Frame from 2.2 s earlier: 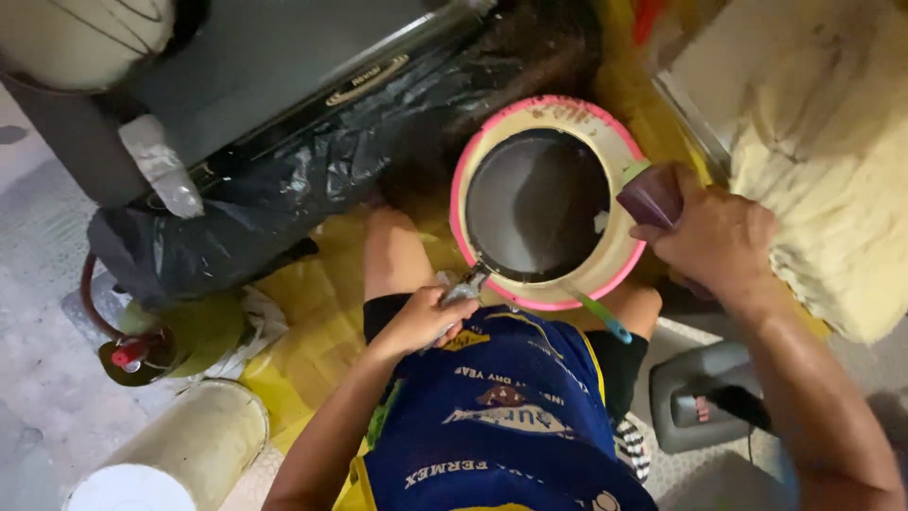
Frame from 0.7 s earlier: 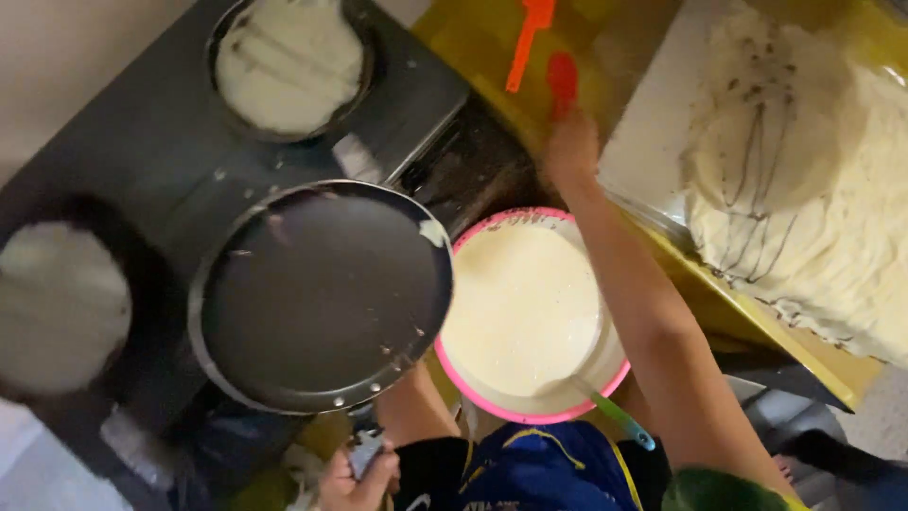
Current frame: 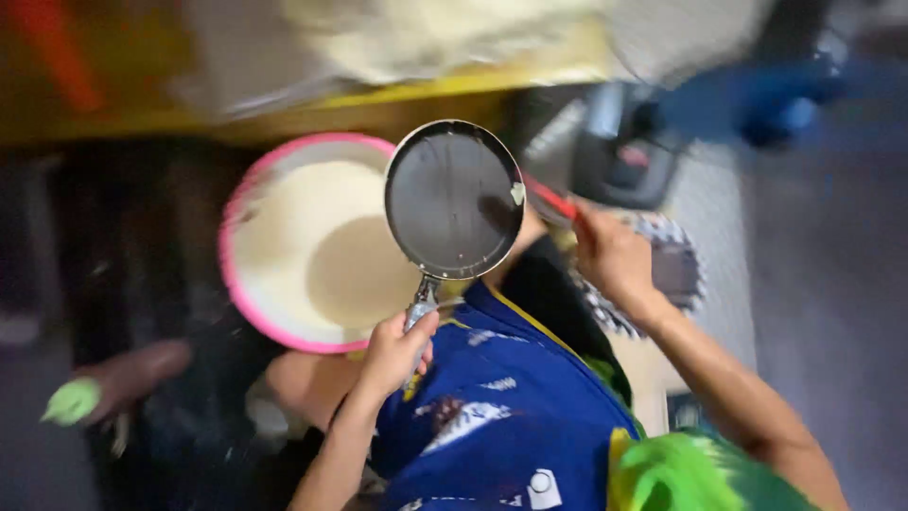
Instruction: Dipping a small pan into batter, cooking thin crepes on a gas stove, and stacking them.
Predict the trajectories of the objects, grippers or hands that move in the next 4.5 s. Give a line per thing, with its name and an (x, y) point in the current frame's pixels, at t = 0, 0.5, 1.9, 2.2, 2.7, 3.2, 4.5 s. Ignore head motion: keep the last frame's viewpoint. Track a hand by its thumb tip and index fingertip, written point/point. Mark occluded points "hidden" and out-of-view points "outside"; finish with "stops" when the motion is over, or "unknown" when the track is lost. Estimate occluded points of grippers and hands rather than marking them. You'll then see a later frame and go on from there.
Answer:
small black frying pan with wrapped handle: (454, 199) (661, 259) (285, 262) (195, 340) (252, 362) (280, 346) (256, 304)
red silicone spatula: (550, 199) (680, 299) (457, 137) (226, 126) (152, 71) stops
ladle with green handle: (452, 260) (452, 260) (452, 260) (452, 260) (452, 260) (414, 255) (303, 245)
left hand: (434, 315)/(430, 336) (605, 326)/(585, 337) (306, 414)/(340, 443) (263, 486)/(301, 490) (338, 452)/(359, 442) (351, 423)/(365, 439) (311, 379)/(340, 384)
right hand: (570, 225)/(568, 207) (692, 337)/(689, 320) (472, 190)/(465, 185) (299, 157)/(255, 126) (206, 130)/(182, 106) (450, 242)/(454, 247) (422, 225)/(379, 216)

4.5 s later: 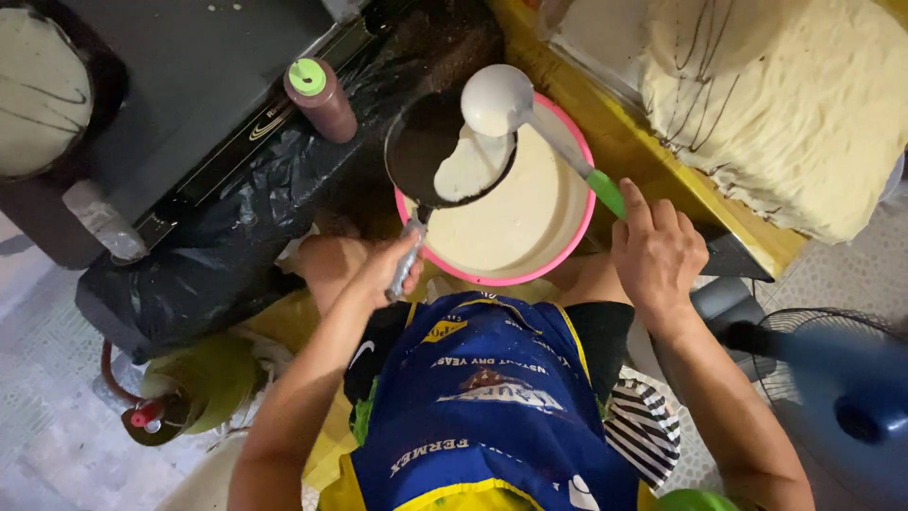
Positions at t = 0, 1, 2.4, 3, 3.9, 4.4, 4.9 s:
small black frying pan with wrapped handle: (450, 149) (525, 195) (485, 180) (460, 152) outside outside outside
ladle with green handle: (560, 146) (568, 203) (550, 255) (570, 260) stops
left hand: (419, 230)/(424, 256) (484, 257)/(468, 274) (426, 251)/(403, 257) (427, 249)/(415, 254) outside (482, 184)/(510, 213) (503, 212)/(502, 214)
right hand: (632, 219)/(627, 182) (619, 259)/(624, 229) (579, 286)/(582, 280) (489, 91)/(486, 73) (641, 73)/(612, 69) (722, 158)/(751, 127) (723, 142)/(767, 92)

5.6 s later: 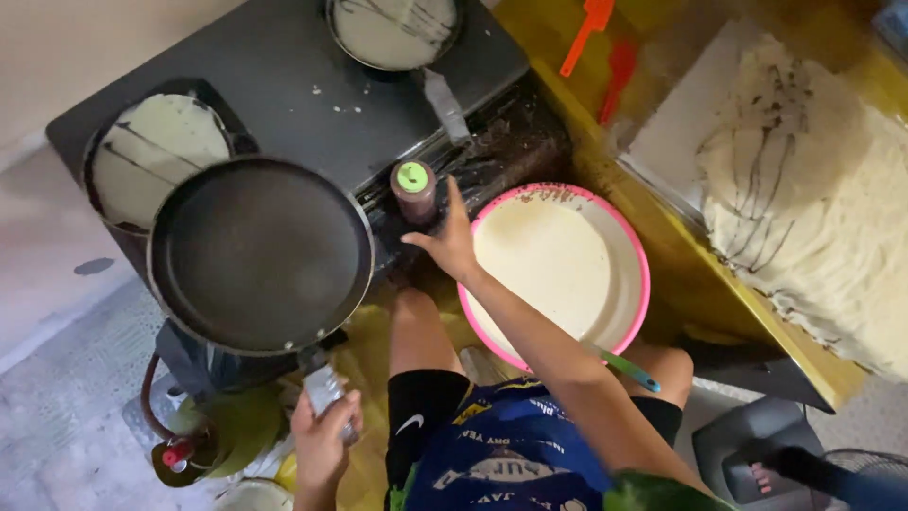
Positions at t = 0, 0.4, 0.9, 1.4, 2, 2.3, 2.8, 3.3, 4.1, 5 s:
small black frying pan with wrapped handle: (260, 255) (357, 252) (596, 315) (597, 310) (156, 312) (373, 275) (540, 297) (547, 273) (533, 256) (601, 300)
chocolate squeeze bottle with green cap: (414, 190) (502, 173) (645, 319) (663, 381) (376, 210) (380, 213) stops
ladle with green handle: (620, 365) (620, 365) (620, 365) (620, 365) (620, 365) (620, 365) (624, 324) (657, 351) (647, 303) (666, 315)
left hand: (359, 394)/(347, 384) (391, 389)/(383, 399) (545, 395)/(526, 393) (547, 396)/(532, 389) (301, 430)/(308, 438) (398, 419)/(387, 429) (497, 377)/(464, 378) (506, 343)/(479, 344) (496, 343)/(499, 361) (558, 363)/(533, 369)
right hand: (406, 236)/(452, 181) (471, 200)/(491, 174) (630, 350)/(660, 319) (639, 401)/(685, 368) (365, 241)/(389, 191) (507, 292)/(513, 275) (661, 350)/(659, 345) (713, 396)/(712, 369) (707, 359)/(703, 330) (706, 383)/(714, 350)

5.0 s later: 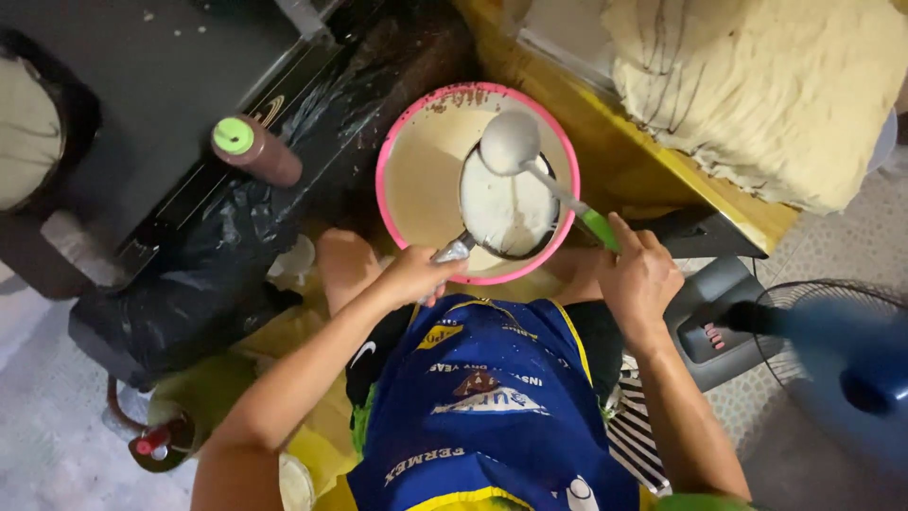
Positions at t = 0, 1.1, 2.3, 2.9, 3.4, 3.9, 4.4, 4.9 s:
small black frying pan with wrapped handle: (509, 196) (457, 180) (463, 185) (16, 111) (16, 146) stops
small black frying pan with wrapped handle: (20, 131) (20, 131) (20, 131) outside (481, 97) (679, 24) outside (139, 197)
ladle with green handle: (558, 190) (557, 214) hidden (546, 261) stops
left hand: (467, 265)/(447, 277) (404, 270)/(377, 271) (437, 281)/(443, 298) (109, 212)/(136, 225) (23, 239)/(100, 217) (210, 308)/(275, 310) (412, 243)/(401, 233) (301, 306)/(291, 301)
right hand: (614, 252)/(615, 217) (610, 252)/(615, 234) (144, 242)/(177, 255) (67, 129)/(63, 145) (549, 220)/(519, 203) (710, 146)/(732, 90) (661, 87)/(669, 27) (319, 219)/(328, 211)

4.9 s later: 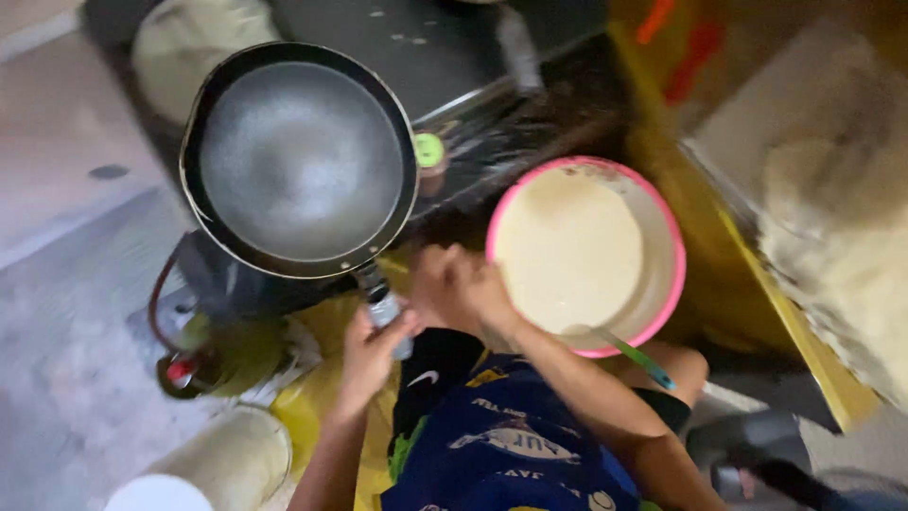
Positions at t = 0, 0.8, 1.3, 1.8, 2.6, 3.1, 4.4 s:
small black frying pan with wrapped handle: (299, 159) (532, 260) (579, 282) (272, 193) (550, 257) (573, 232) (622, 235)
chocolate squeeze bottle with green cap: (428, 160) (566, 312) (650, 343) (488, 173) (425, 154) stops
ladle with green handle: (631, 355) (631, 355) hidden hidden (615, 323) (676, 320) (658, 289)
left hand: (415, 316)/(402, 306) (492, 355)/(478, 366) (531, 366)/(514, 377) (372, 346)/(365, 360) (504, 337)/(475, 346) (515, 294)/(486, 295) (570, 307)/(557, 327)
right hand: (459, 243)/(463, 236) (568, 343)/(579, 290) (630, 360)/(655, 312) (462, 201)/(493, 161) (661, 352)/(657, 342) (746, 385)/(753, 364) (724, 380)/(726, 340)

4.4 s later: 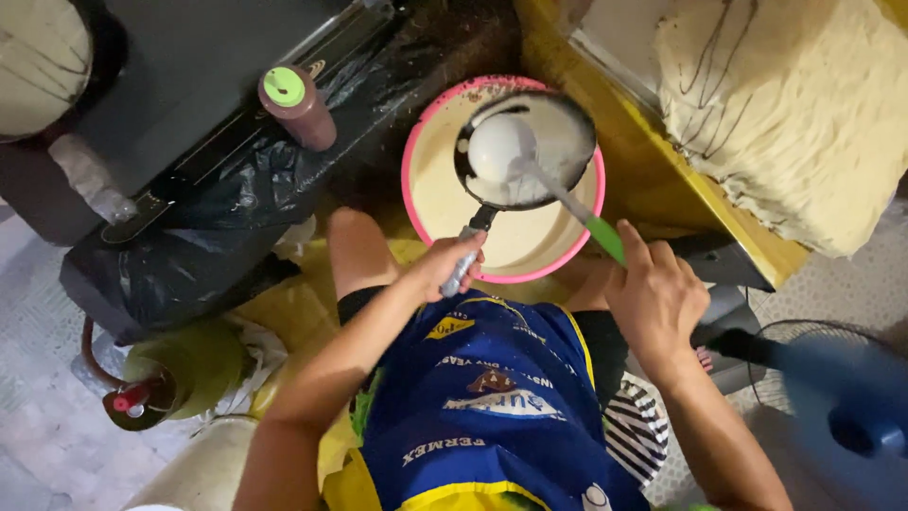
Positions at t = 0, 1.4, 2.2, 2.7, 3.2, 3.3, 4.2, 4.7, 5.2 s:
small black frying pan with wrapped handle: hidden hidden hidden outside outside outside (740, 53) outside (212, 87)
small black frying pan with wrapped handle: (525, 150) (499, 178) (485, 170) (449, 150) outside outside outside stops
ladle with green handle: (559, 194) (609, 212) (549, 262) (564, 269) stops
left hand: (484, 235)/(480, 259) (451, 266)/(426, 268) (418, 241)/(402, 244) (431, 250)/(423, 260) outside outside outside (512, 174)/(488, 130) (343, 245)/(335, 245)
right hand: (632, 268)/(626, 228) (638, 271)/(654, 252) (559, 274)/(566, 263) outside outside (652, 41)/(616, 25) (735, 179)/(775, 136) (731, 135)/(761, 84) (426, 181)/(426, 203)

